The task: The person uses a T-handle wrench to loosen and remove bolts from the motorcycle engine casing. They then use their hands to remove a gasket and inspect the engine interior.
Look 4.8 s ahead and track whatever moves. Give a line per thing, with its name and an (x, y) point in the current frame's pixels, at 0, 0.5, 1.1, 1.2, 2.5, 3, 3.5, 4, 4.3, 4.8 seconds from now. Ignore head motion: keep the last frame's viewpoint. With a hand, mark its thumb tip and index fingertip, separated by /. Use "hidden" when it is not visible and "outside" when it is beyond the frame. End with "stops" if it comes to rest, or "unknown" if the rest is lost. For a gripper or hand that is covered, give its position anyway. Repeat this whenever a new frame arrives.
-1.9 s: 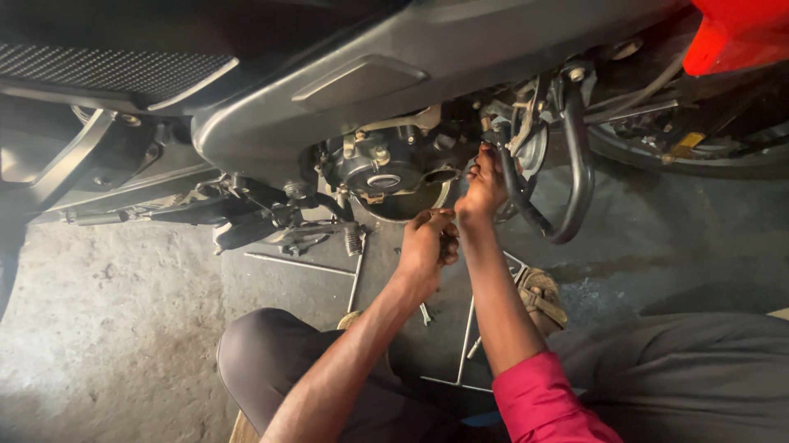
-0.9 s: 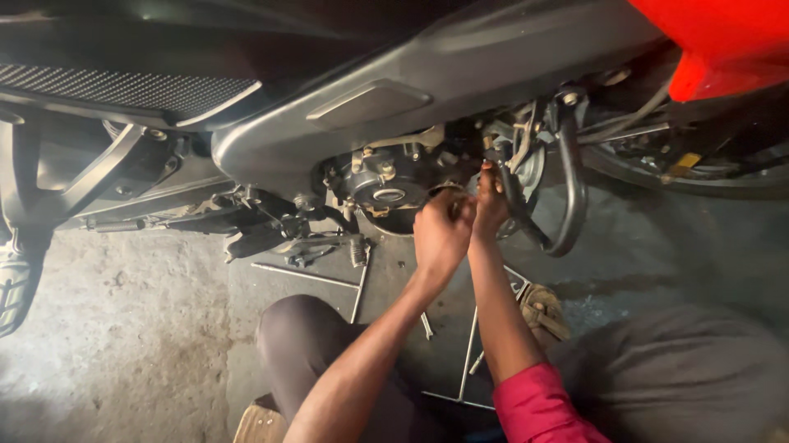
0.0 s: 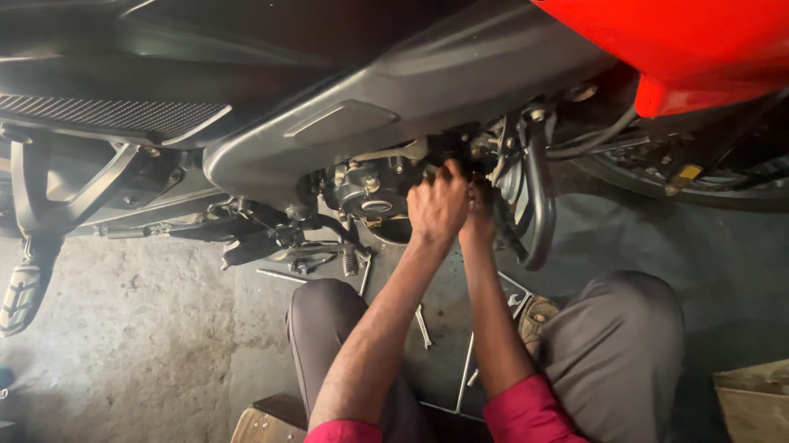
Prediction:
left hand: (453, 184)/(448, 174) (451, 186)/(446, 174) (453, 191)/(444, 164) (448, 187)/(446, 164) (463, 192)/(446, 155) (460, 189)/(449, 156) (464, 188)/(448, 160) (447, 190)/(448, 162) (442, 184)/(447, 157) (435, 182)/(440, 157)
right hand: (486, 178)/(476, 155) (514, 181)/(478, 158) (481, 173)/(473, 162) (484, 170)/(474, 158) (466, 176)/(465, 162) (479, 175)/(471, 164) (472, 174)/(470, 162) (462, 198)/(471, 200) (469, 204)/(482, 208) (478, 204)/(488, 199)

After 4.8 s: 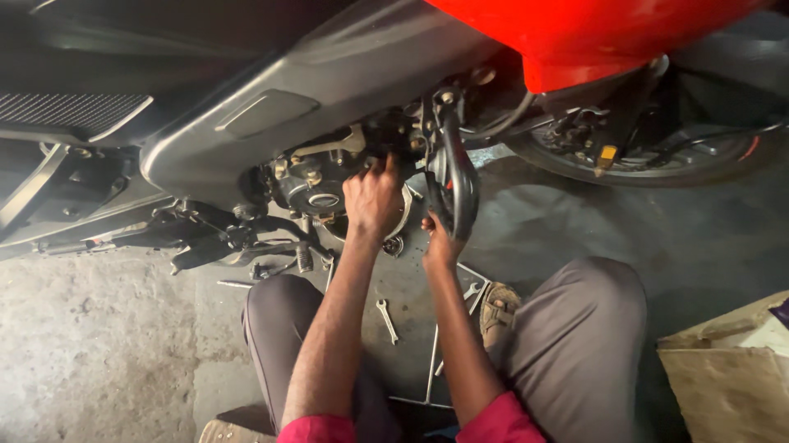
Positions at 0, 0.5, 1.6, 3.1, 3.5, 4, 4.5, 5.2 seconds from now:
left hand: (388, 179)/(391, 156) (388, 180)/(379, 150) (379, 178)/(369, 155) (372, 174)/(362, 162) (365, 177)/(359, 162) (371, 176)/(355, 152) (371, 177)/(362, 160) (367, 180)/(359, 152)
right hand: (431, 198)/(441, 193) (434, 197)/(439, 193) (424, 196)/(422, 196) (421, 198)/(416, 200) (419, 192)/(419, 185) (417, 193)/(417, 186) (417, 196)/(411, 195) (417, 206)/(406, 203)

